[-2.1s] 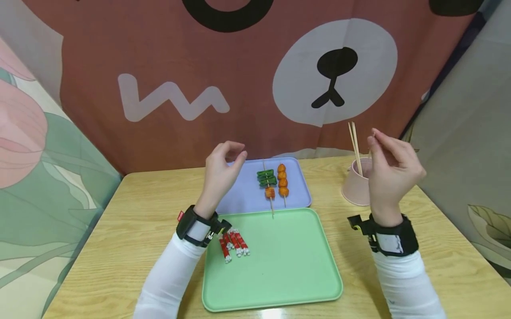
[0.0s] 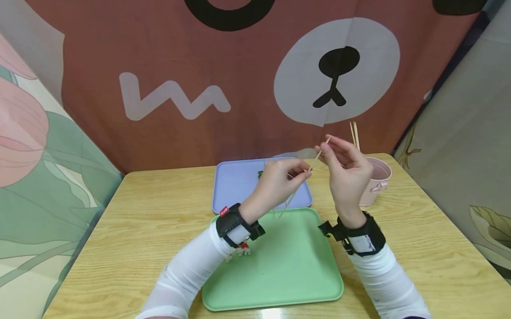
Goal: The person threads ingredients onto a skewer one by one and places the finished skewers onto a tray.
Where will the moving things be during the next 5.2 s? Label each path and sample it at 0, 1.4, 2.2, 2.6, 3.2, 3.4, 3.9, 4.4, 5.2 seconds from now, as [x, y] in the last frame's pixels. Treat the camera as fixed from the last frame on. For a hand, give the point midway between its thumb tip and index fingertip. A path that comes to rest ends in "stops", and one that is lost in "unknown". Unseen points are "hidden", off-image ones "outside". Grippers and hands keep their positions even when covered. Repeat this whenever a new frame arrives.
long bamboo skewer: [305, 175] [270, 157] [270, 161] [283, 163] [288, 165] stops
red and white toy meat stick: hidden [225, 251] [225, 251] [225, 251] [225, 251] [225, 251] [224, 249] [221, 238] [214, 207]
left hand: [313, 173] [272, 152] [267, 159] [239, 185] [224, 231] [223, 241] [226, 251] [217, 247] [215, 214]
right hand: [328, 142] [311, 190] [313, 195] [325, 195] [330, 197] stops

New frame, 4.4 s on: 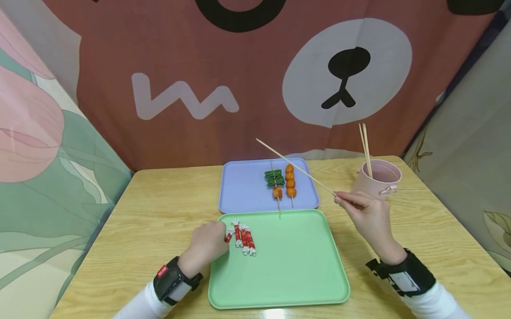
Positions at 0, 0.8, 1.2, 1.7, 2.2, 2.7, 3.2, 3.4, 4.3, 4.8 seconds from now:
long bamboo skewer: [297, 167] [298, 165] [294, 168] [285, 178] [283, 183] [283, 183] [283, 184] [283, 183] [284, 184] [275, 182]
red and white toy meat stick: [228, 237] [222, 206] [224, 188] [227, 168] [233, 158] [234, 159] [234, 160] [236, 157] [239, 158] [253, 165]
left hand: [224, 246] [223, 214] [225, 195] [228, 172] [234, 163] [234, 163] [235, 162] [235, 162] [237, 164] [250, 172]
right hand: [339, 197] [340, 197] [339, 200] [334, 205] [333, 208] [333, 207] [332, 209] [332, 209] [330, 211] [325, 211]

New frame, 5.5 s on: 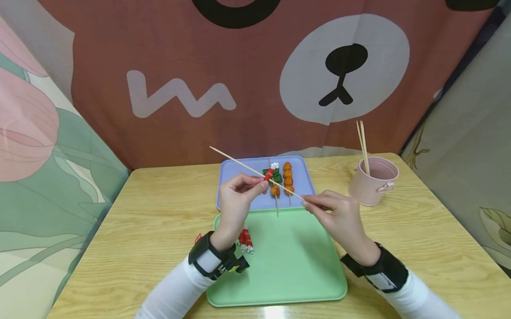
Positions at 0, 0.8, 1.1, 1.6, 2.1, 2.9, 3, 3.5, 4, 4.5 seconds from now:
long bamboo skewer: [258, 174] [251, 170] [251, 170] [273, 169] [282, 175] [289, 176] [289, 177] [288, 177] [286, 175] [281, 173]
red and white toy meat stick: [269, 175] [282, 184] [284, 185] [305, 188] [312, 194] [316, 195] [316, 195] [315, 195] [313, 194] [309, 193]
red and white toy meat stick: [235, 232] [235, 232] [235, 232] [235, 232] [235, 232] [234, 228] [234, 228] [232, 223] [228, 200] [225, 183]
left hand: [267, 183] [280, 192] [282, 192] [258, 198] [238, 224] [232, 236] [231, 236] [233, 227] [229, 204] [224, 188]
right hand: [307, 203] [299, 201] [298, 200] [320, 200] [328, 205] [331, 207] [331, 207] [330, 208] [328, 206] [325, 205]

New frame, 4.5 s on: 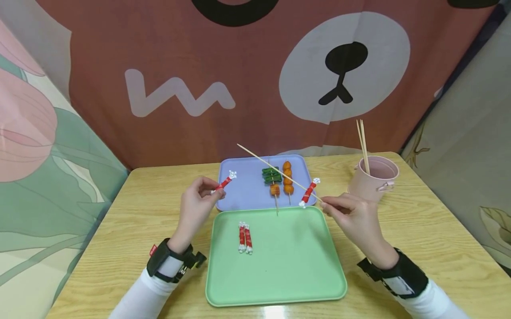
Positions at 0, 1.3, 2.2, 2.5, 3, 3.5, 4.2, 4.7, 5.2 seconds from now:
long bamboo skewer: [280, 173] [264, 182] [266, 179] [267, 181] [267, 181] [265, 179] [259, 179] [257, 179] [273, 168]
red and white toy meat stick: [309, 192] [298, 200] [299, 199] [299, 199] [299, 199] [296, 198] [290, 198] [287, 198] [302, 189]
red and white toy meat stick: [224, 183] [215, 148] [216, 148] [219, 149] [223, 153] [243, 163] [266, 179] [271, 185] [286, 177]
left hand: [223, 188] [212, 156] [212, 156] [215, 157] [222, 163] [242, 173] [264, 190] [270, 195] [254, 189]
right hand: [325, 205] [315, 212] [315, 211] [315, 211] [315, 210] [313, 210] [306, 210] [303, 211] [317, 202]

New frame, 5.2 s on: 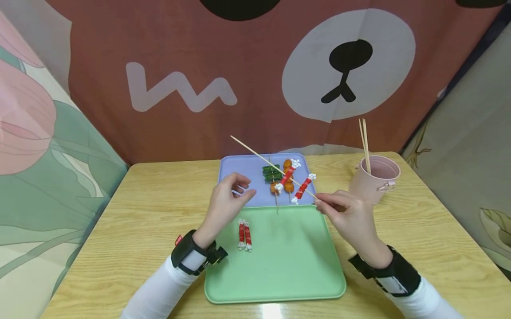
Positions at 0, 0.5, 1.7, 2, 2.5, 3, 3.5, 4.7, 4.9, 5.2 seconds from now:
long bamboo skewer: [275, 167] [287, 173] [299, 178] [299, 178] [298, 176] [288, 169] [277, 163] [270, 173] stops
red and white toy meat stick: [303, 188] [315, 193] [325, 197] [325, 197] [324, 196] [315, 189] [308, 184] [302, 192] stops
red and white toy meat stick: [287, 175] [300, 181] [311, 184] [311, 184] [310, 183] [299, 177] [291, 171] [285, 180] stops
red and white toy meat stick: [241, 234] [241, 234] [242, 227] [242, 227] [241, 216] [237, 186] [222, 156] [221, 141] stops
left hand: [255, 187] [243, 215] [236, 237] [237, 235] [237, 222] [234, 190] [218, 162] [218, 147] [220, 147] [222, 149]
right hand: [319, 202] [330, 205] [341, 210] [341, 209] [339, 208] [330, 202] [322, 198] [319, 205] stops

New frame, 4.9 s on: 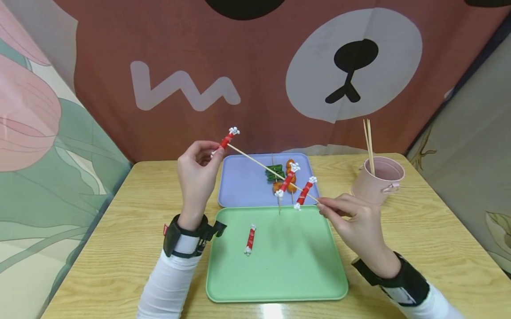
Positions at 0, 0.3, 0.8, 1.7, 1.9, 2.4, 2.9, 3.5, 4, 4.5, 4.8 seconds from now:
long bamboo skewer: [273, 174] [274, 174] [271, 170] [266, 166] [267, 165] [279, 171] [299, 174] [303, 180] [302, 179] [300, 175] [300, 172]
red and white toy meat stick: [305, 192] [305, 192] [304, 190] [296, 187] [297, 186] [308, 189] [326, 194] [329, 199] [328, 198] [326, 195] [326, 191]
red and white toy meat stick: [287, 180] [287, 180] [286, 178] [280, 173] [280, 173] [292, 177] [311, 181] [315, 185] [312, 185] [311, 181] [312, 178]
red and white toy meat stick: [226, 141] [227, 142] [241, 149] [267, 164] [268, 163] [278, 171] [298, 174] [302, 179] [300, 177] [299, 174] [299, 170]
red and white toy meat stick: [251, 239] [251, 239] [251, 239] [251, 239] [251, 239] [251, 239] [251, 239] [251, 237] [254, 236] [252, 216] [249, 196]
left hand: [223, 147] [224, 148] [239, 155] [265, 172] [266, 170] [263, 187] [258, 222] [253, 247] [248, 243] [248, 221] [246, 202]
right hand: [322, 207] [321, 206] [319, 204] [312, 201] [312, 199] [324, 201] [341, 207] [345, 210] [343, 211] [341, 207] [342, 205]

